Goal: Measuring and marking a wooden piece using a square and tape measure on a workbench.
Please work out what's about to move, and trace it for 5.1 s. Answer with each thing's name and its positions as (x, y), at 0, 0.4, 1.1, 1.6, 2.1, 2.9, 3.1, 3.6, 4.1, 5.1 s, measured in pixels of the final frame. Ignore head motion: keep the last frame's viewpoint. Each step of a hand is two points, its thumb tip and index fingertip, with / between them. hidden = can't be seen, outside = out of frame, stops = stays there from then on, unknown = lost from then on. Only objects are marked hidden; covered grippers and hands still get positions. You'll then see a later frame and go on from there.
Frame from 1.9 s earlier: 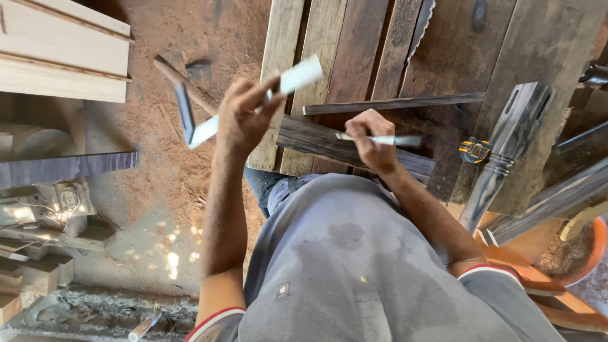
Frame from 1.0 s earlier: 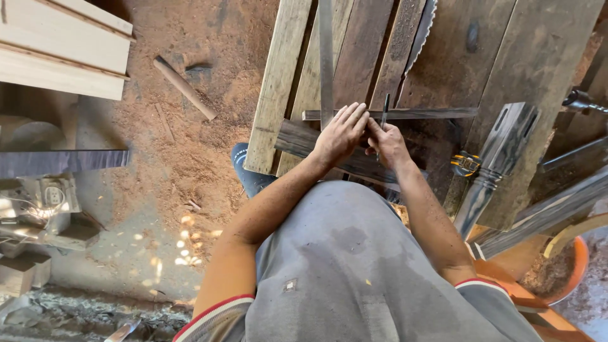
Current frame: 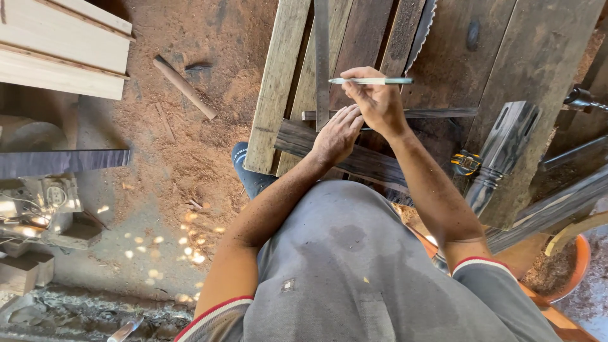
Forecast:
metal try square: (322, 59) (323, 51) (322, 53) (324, 54) (324, 13) (309, 29) stops
pen: (371, 81) (328, 69) (300, 81) (446, 64) (482, 150) (415, 147) (425, 139) (402, 130) (530, 136) (487, 107)
yellow and black tape measure: (465, 163) (465, 163) (465, 163) (465, 163) (478, 158) (394, 167) (390, 161) (365, 155) (310, 124) (286, 113)
left hand: (356, 131)/(364, 113) (350, 130)/(361, 118) (349, 134)/(355, 126) (366, 123)/(370, 107) (339, 83)/(345, 72) (386, 192)/(403, 117) (378, 175)/(396, 136) (382, 168)/(370, 144) (326, 132)/(315, 125) (301, 113)/(293, 111)
right hand: (347, 84)/(345, 79) (315, 89)/(325, 92) (300, 104)/(313, 99) (428, 66)/(422, 63) (468, 175)/(497, 147) (390, 184)/(396, 165) (401, 166)/(393, 148) (369, 148)/(368, 149) (498, 126)/(497, 124) (463, 111)/(465, 101)

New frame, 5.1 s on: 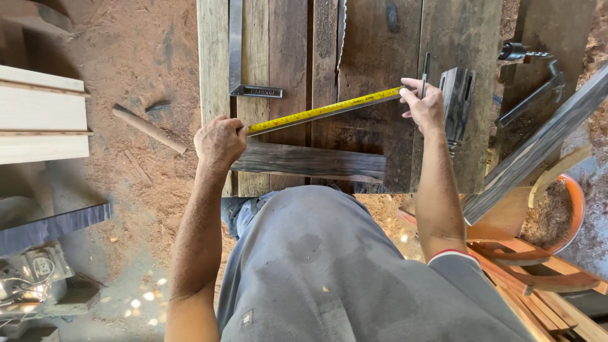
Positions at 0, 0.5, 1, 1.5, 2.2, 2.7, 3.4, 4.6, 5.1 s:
pen: (424, 81) (417, 77) (418, 74) (464, 100) (436, 113) (432, 123) (439, 138) (487, 131) (482, 155)
yellow and black tape measure: (233, 134) (237, 136) (237, 137) (233, 138) (236, 131) (238, 132) (235, 132) (233, 135) (228, 149)
left hand: (247, 130)/(240, 130) (251, 132)/(245, 131) (253, 133)/(242, 133) (252, 134)/(241, 134) (255, 127)/(244, 130) (256, 129)/(247, 130) (252, 132)/(242, 134) (252, 131)/(240, 134) (245, 146)/(237, 144)
right hand: (403, 90)/(404, 80) (404, 90)/(400, 87) (405, 89)/(402, 85) (454, 96)/(443, 98) (426, 109)/(414, 113) (422, 117)/(411, 120) (439, 120)/(441, 112) (470, 114)/(504, 119) (457, 140)/(488, 144)

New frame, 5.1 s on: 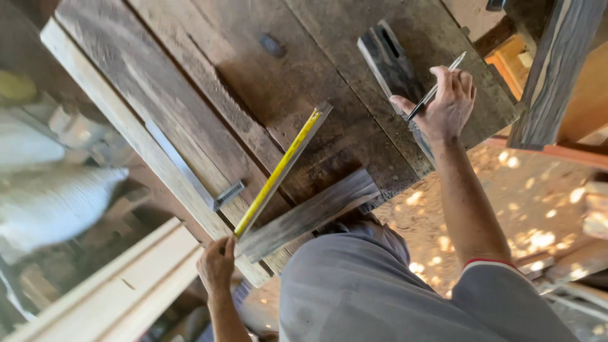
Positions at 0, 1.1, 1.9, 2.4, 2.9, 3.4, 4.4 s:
pen: (435, 88) (446, 68) (413, 86) (331, 132) (314, 136) (314, 133) (318, 129)
yellow and black tape measure: (225, 247) (209, 228) (209, 239) (200, 242) (206, 238) stops
left hand: (232, 239)/(228, 239) (222, 212)/(218, 217) (224, 219)/(218, 227) (215, 225)/(212, 232) stops
right hand: (395, 98)/(435, 70) (430, 67)/(446, 46) (401, 73)/(402, 64) (322, 119)/(320, 115) (303, 127)/(301, 118) (303, 123)/(301, 115) (306, 119)/(303, 113)

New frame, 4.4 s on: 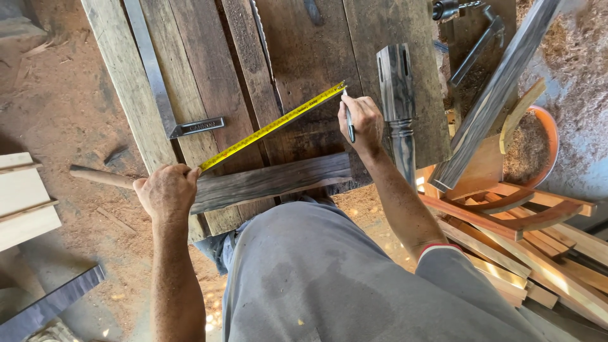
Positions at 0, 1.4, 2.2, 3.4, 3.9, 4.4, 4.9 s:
metal try square: (156, 78) (156, 78) (156, 78) (144, 109) (229, 81) (271, 69) (271, 74)
pen: (349, 116) (378, 116) (354, 97) (298, 120) (303, 145) (312, 129) (313, 126)
thin dark wooden strip: (271, 133) (271, 133) (271, 133) (231, 151) (213, 140) stops
yellow and black tape measure: (181, 178) (181, 184) hidden (222, 189) stops
left hand: (198, 169)/(187, 177) (198, 180)/(186, 182) (265, 196)/(248, 176) (215, 151)/(196, 141) (267, 170)/(257, 157) (270, 155)/(252, 127) (259, 150)/(272, 132)
right hand: (342, 103)/(344, 96) (370, 103)/(373, 116) (343, 109)/(359, 72) (294, 135)/(301, 122) (289, 146)/(280, 152) (291, 130)/(288, 131) (292, 125)/(292, 131)

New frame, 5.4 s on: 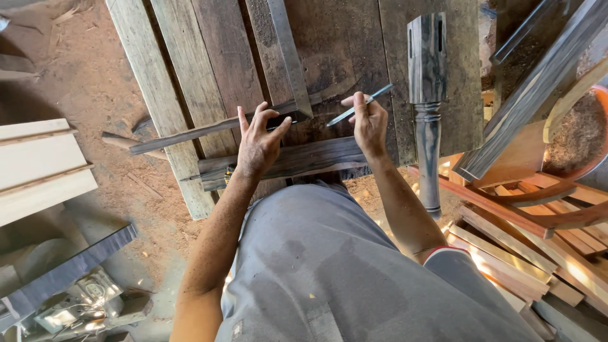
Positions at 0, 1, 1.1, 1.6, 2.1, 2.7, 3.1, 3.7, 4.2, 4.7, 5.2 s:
metal try square: (291, 57) (291, 59) (290, 59) (281, 59) (285, 60) (233, 105) (248, 112) stops
pen: (360, 105) (338, 112) (336, 112) (344, 118) (322, 121) (296, 159) (300, 161) (304, 156) (358, 115) stops
thin dark wooden strip: (224, 124) (225, 124) (225, 124) (216, 126) (238, 121) stops
left hand: (274, 133)/(289, 119) (275, 132)/(289, 120) (275, 132)/(289, 120) (273, 132)/(283, 117) (278, 109)/(271, 91) (235, 117)/(232, 93) (245, 121)/(256, 100) stops
right hand: (361, 97)/(348, 103) (331, 110)/(330, 100) (328, 111)/(328, 100) (330, 109)/(333, 117) (307, 122)/(305, 130) (290, 164)/(301, 170) (299, 167)/(306, 169) (300, 164)/(308, 170) (357, 107)/(345, 109) (350, 104)/(349, 96) (348, 105)/(347, 97)

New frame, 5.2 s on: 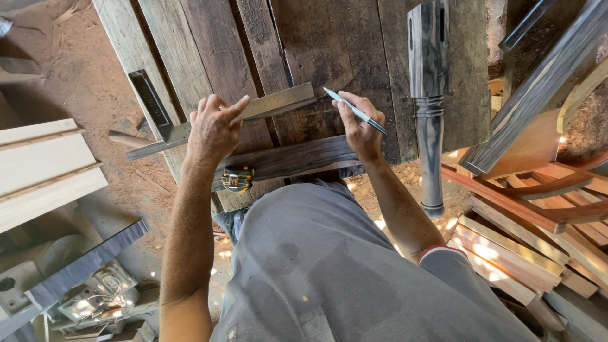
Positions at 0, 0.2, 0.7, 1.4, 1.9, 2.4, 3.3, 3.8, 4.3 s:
metal try square: (244, 111) (244, 111) (243, 110) (244, 110) (243, 109) (243, 72) (293, 50) stops
pen: (355, 111) (352, 112) (344, 114) (341, 115) (341, 114) (334, 125) (330, 120) (369, 110) (343, 117)
thin dark wooden strip: (233, 124) (233, 124) (233, 124) (233, 124) (233, 124) (233, 124) (226, 130) stops
left hand: (239, 120)/(247, 100) (239, 120)/(247, 100) (239, 120)/(247, 100) (239, 119)/(248, 98) (240, 118)/(248, 98) (243, 97)/(234, 85) (301, 135)/(308, 108) (291, 132)/(308, 110) (291, 132)/(309, 109)
right hand: (344, 101)/(343, 92) (341, 102)/(338, 94) (330, 105)/(329, 98) (328, 104)/(327, 98) (327, 104)/(327, 98) (329, 115)/(321, 120) (311, 122)/(304, 117) (363, 96)/(352, 104) (330, 105)/(328, 100)

